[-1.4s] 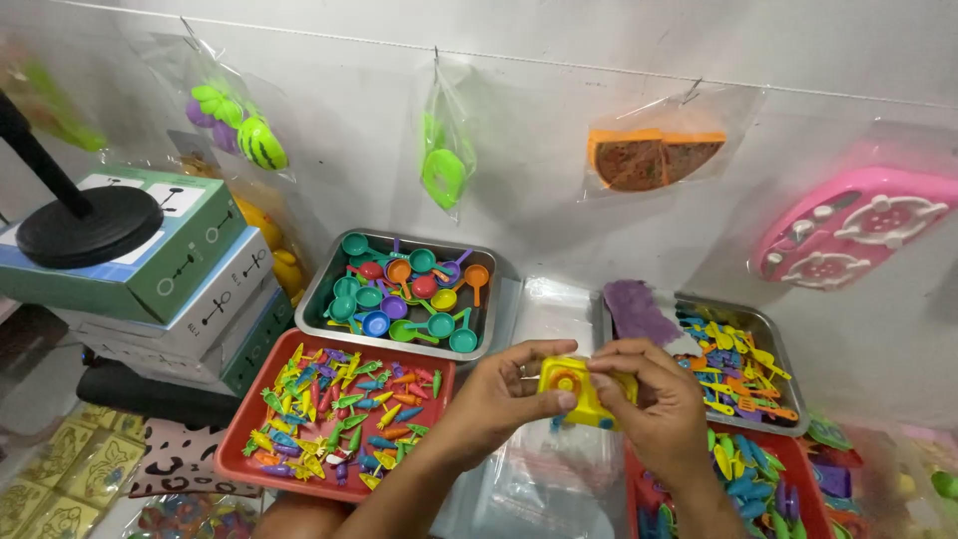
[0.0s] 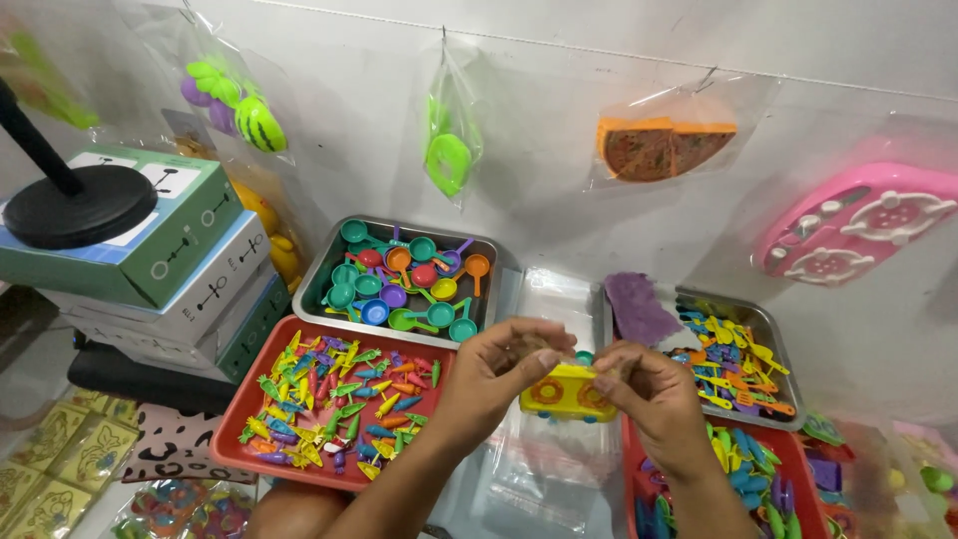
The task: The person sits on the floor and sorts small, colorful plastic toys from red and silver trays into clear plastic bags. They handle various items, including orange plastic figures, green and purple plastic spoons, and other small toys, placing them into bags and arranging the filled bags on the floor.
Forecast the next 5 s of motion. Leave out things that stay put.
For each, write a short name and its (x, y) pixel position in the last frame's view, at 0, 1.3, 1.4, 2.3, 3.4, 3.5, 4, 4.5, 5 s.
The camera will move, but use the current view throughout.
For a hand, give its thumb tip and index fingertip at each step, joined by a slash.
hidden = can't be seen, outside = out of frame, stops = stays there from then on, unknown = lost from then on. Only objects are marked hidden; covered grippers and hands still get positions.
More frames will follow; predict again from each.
yellow toy stove: (570, 392) (595, 366) (596, 366) (579, 382) (574, 415) (557, 421) (501, 387) (504, 380) (499, 378)
clear plastic bag: (572, 385) (608, 342) (609, 341) (597, 357) (594, 336) (586, 330) (537, 325) (524, 310) (520, 314)
left hand: (553, 363)/(560, 332) (566, 387)/(570, 372) (565, 378)/(567, 379) (564, 373)/(575, 350) (568, 381)/(580, 362) (560, 370)/(569, 351) (513, 319)/(528, 304) stops
right hand: (600, 386)/(600, 372) (615, 382)/(611, 355) (615, 381)/(612, 354) (608, 380)/(604, 371) (613, 398)/(613, 374) (581, 439)/(576, 360) (651, 343)/(632, 329) (585, 421)/(576, 392) (568, 411)/(565, 392)

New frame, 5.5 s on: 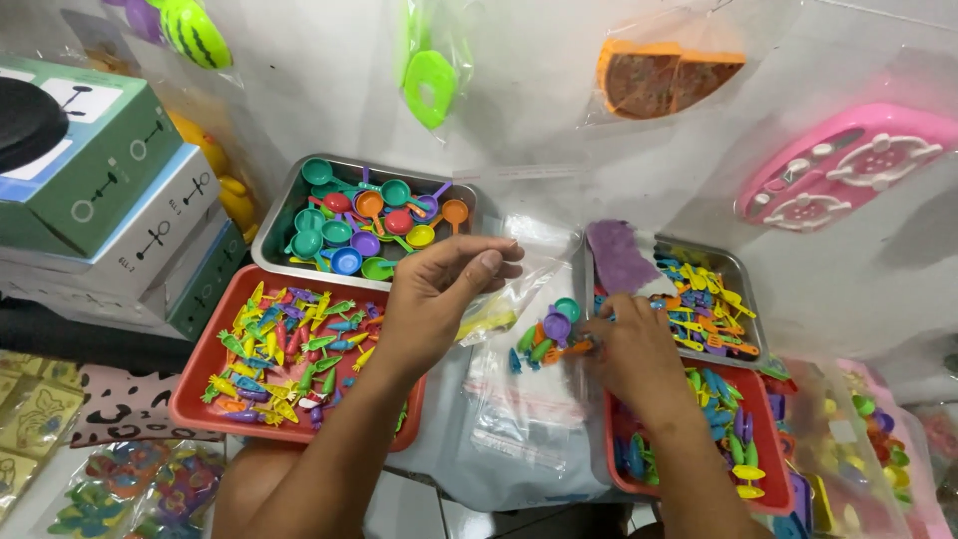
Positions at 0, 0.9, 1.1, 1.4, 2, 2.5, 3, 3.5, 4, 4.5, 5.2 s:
yellow toy stove: (485, 322) (493, 359) (495, 367) (497, 378) (525, 344) (554, 375) (518, 383) (510, 380) (510, 385) (520, 380) (522, 381)
clear plastic bag: (509, 255) (552, 309) (547, 312) (539, 321) (561, 282) (582, 322) (545, 328) (543, 329) (543, 331) (549, 331) (562, 331)
orange toy cutlery set: (569, 350) (576, 337) (574, 336) (571, 349) (749, 273) (644, 342) (620, 306) (625, 270) (600, 276) (599, 309) (668, 283)
left hand: (494, 257)/(512, 243) (550, 296)/(564, 279) (556, 310)/(566, 293) (547, 314)/(559, 297) (576, 280)/(586, 269) (590, 304)/(613, 285) (572, 297)/(580, 286) (567, 295)/(579, 292) (562, 283)/(574, 270) (575, 307)/(582, 293) (590, 324)/(595, 305)
right hand: (583, 362)/(584, 338) (613, 314)/(601, 308) (607, 308)/(591, 281) (604, 347)/(601, 315) (796, 268)/(792, 267) (678, 307)/(678, 329) (674, 302)/(672, 299) (686, 283)/(689, 273) (651, 289)/(654, 275) (624, 304)/(616, 288) (695, 287)/(712, 268)

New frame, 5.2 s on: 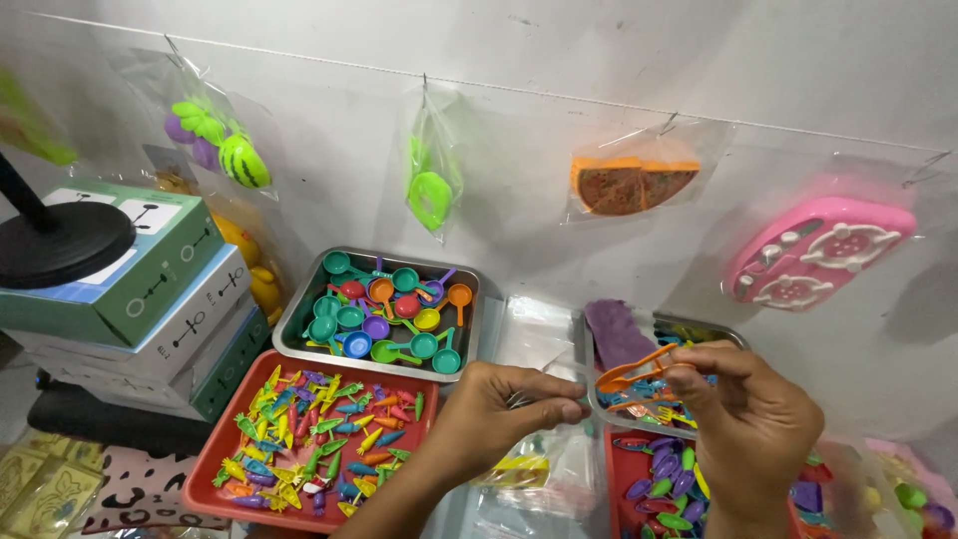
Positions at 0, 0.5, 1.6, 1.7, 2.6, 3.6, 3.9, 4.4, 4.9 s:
yellow toy stove: (513, 470) (512, 468) (504, 467) (502, 465) (512, 451) (519, 450) (533, 433) (547, 432) (550, 446)
clear plastic bag: (551, 419) (558, 410) (547, 413) (545, 410) (555, 385) (563, 385) (582, 371) (589, 373) (586, 386)
orange toy cutlery set: (636, 377) (606, 389) (553, 380) (556, 376) (563, 371) (577, 364) (597, 356) (578, 378) (578, 390)
left hand: (576, 413)/(582, 394) (570, 415)/(573, 386) (562, 404)/(564, 382) (560, 399)/(564, 378) (546, 373)/(554, 336) (554, 445)/(565, 343) (558, 408)/(565, 398) (564, 417)/(567, 391) (570, 439)/(579, 388)
right hand: (671, 378)/(686, 359) (630, 393)/(652, 373) (588, 387)/(605, 333) (594, 383)/(615, 360) (565, 411)/(567, 399) (583, 402)/(579, 399) (604, 394)/(607, 357) (613, 383)/(608, 374) (630, 382)/(628, 367)

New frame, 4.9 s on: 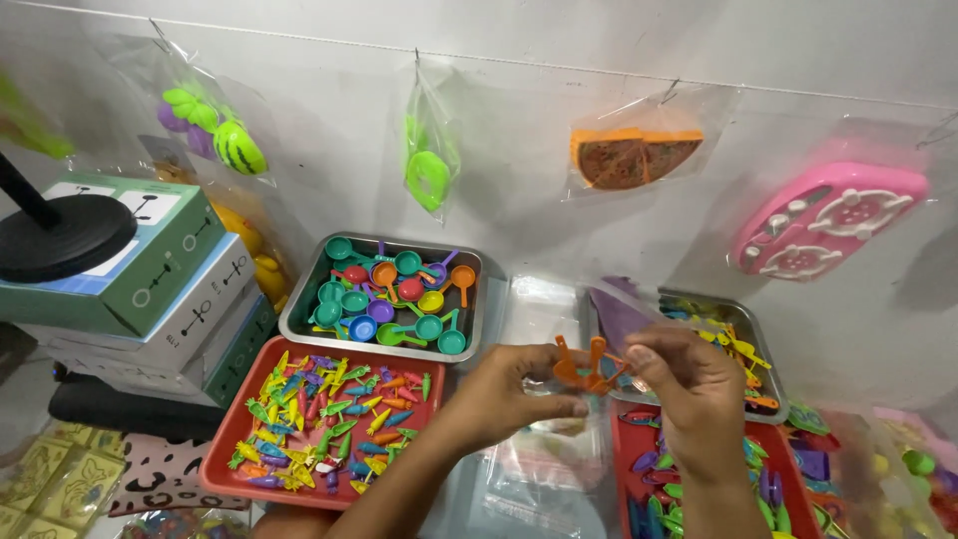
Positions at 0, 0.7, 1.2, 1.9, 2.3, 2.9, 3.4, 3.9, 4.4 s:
yellow toy stove: (558, 424) (591, 446) (574, 429) (555, 445) (545, 449) (538, 434) (543, 431) (558, 438) (549, 437)
clear plastic bag: (593, 364) (634, 372) (613, 366) (610, 376) stops
orange toy cutlery set: (585, 368) (623, 385) (598, 379) (576, 408) (580, 394) (583, 402) (583, 400) (592, 403) (590, 414)
left hand: (578, 416)/(586, 366) (594, 442)/(599, 423) (583, 385)/(589, 387) (583, 416)/(585, 413) (584, 418)/(586, 404) (572, 375)/(570, 379) (573, 372)/(567, 373) (576, 376)/(580, 373) (580, 402)/(579, 393)
right hand: (638, 358)/(635, 344) (694, 359)/(692, 345) (640, 364)/(640, 352) (593, 387)/(586, 382) (605, 370)/(605, 361) (598, 380)/(590, 357) (595, 373)/(589, 353) (603, 364)/(594, 352) (600, 370)/(598, 338)

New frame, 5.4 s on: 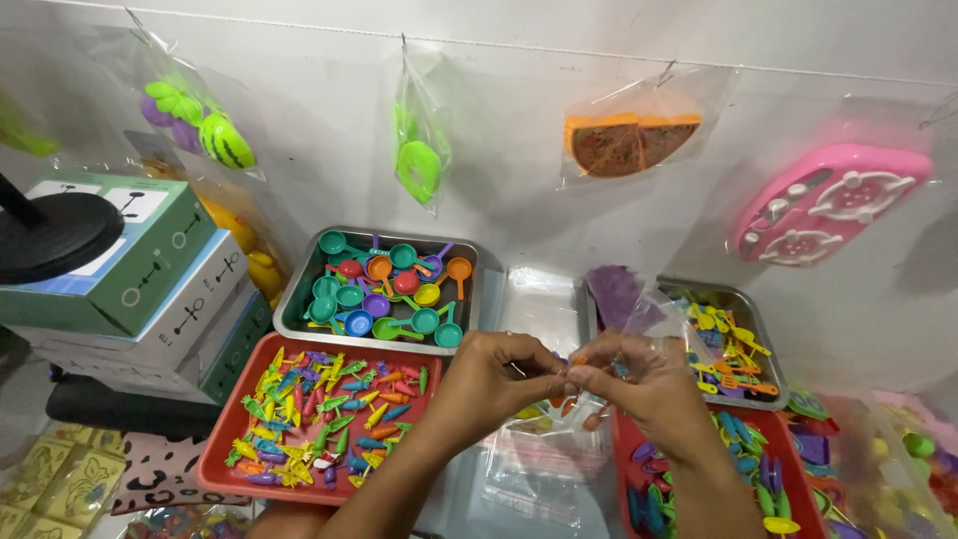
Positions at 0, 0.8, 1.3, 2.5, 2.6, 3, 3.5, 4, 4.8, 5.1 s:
yellow toy stove: (531, 419) (542, 410) (539, 420) (558, 421) (565, 420) (572, 423) (593, 446) (579, 434) (560, 426) (559, 433)
clear plastic bag: (602, 367) (619, 343) (609, 354) (612, 362) (616, 361) (639, 338) (658, 341) (653, 335) (633, 336) (637, 355)
orange toy cutlery set: (579, 397) (572, 363) (573, 372) (568, 373) (570, 376) (582, 368) (610, 366) (600, 367) (582, 368) (577, 378)
left hand: (573, 388)/(569, 381) (564, 370)/(567, 355) (564, 368)/(572, 365) (575, 395)/(578, 380) (580, 403)/(584, 384) (582, 406)/(584, 389) (592, 452)/(589, 426) (590, 413)/(588, 403) (576, 401)/(567, 390) (573, 409)/(574, 395)
right hand: (577, 377)/(576, 366) (609, 358)/(598, 331) (608, 364)/(603, 349) (598, 361)/(594, 345) (600, 361)/(600, 350) (623, 354)/(623, 339) (642, 342)/(639, 330) (644, 351)/(639, 321) (623, 370)/(616, 351) (622, 377)/(615, 324)

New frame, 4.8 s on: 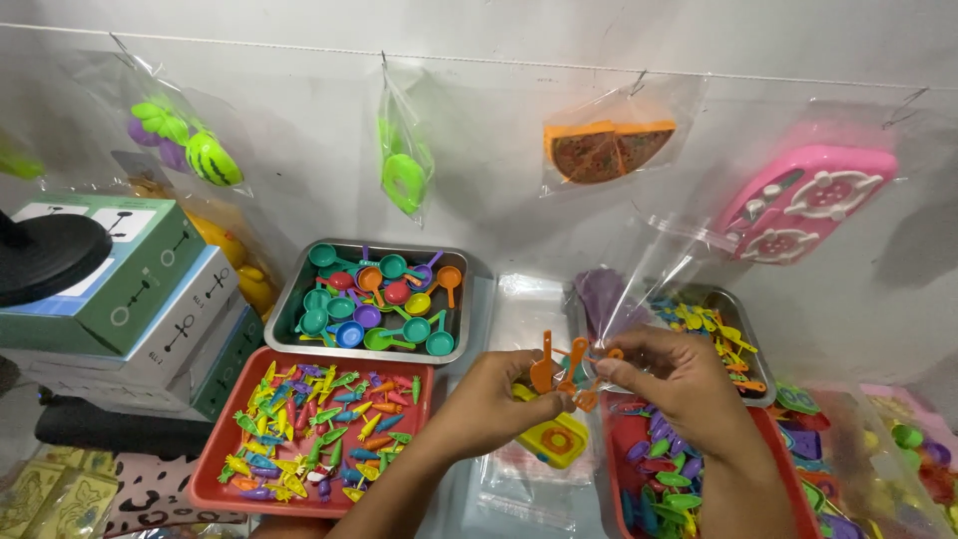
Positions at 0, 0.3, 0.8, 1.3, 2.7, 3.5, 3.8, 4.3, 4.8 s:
yellow toy stove: (548, 430) (547, 437) (555, 438) (555, 443) (550, 417) (549, 406) (549, 412) (558, 398) (561, 414)
clear plastic bag: (617, 338) (620, 357) (617, 364) (620, 361) (618, 336) (590, 361) (582, 370) (586, 361) (584, 374)
orange toy cutlery set: (567, 371) (563, 382) (572, 381) (569, 383) (556, 375) (544, 379) (542, 385) (558, 382) (558, 396)
left hand: (562, 405)/(553, 394) (559, 413)/(561, 398) (565, 433)/(569, 397) (568, 422)/(570, 399) (561, 396)/(562, 371) (556, 384)/(558, 372) (554, 391)/(558, 380) (557, 412)/(564, 390) (557, 421)/(564, 402)
right hand: (608, 373)/(601, 353) (606, 379)/(600, 327) (590, 365)/(589, 341) (591, 364)/(593, 355) (619, 331)/(611, 317) (587, 376)/(588, 362) (586, 388)/(584, 373) (585, 372)/(583, 345) (566, 376)/(557, 357)

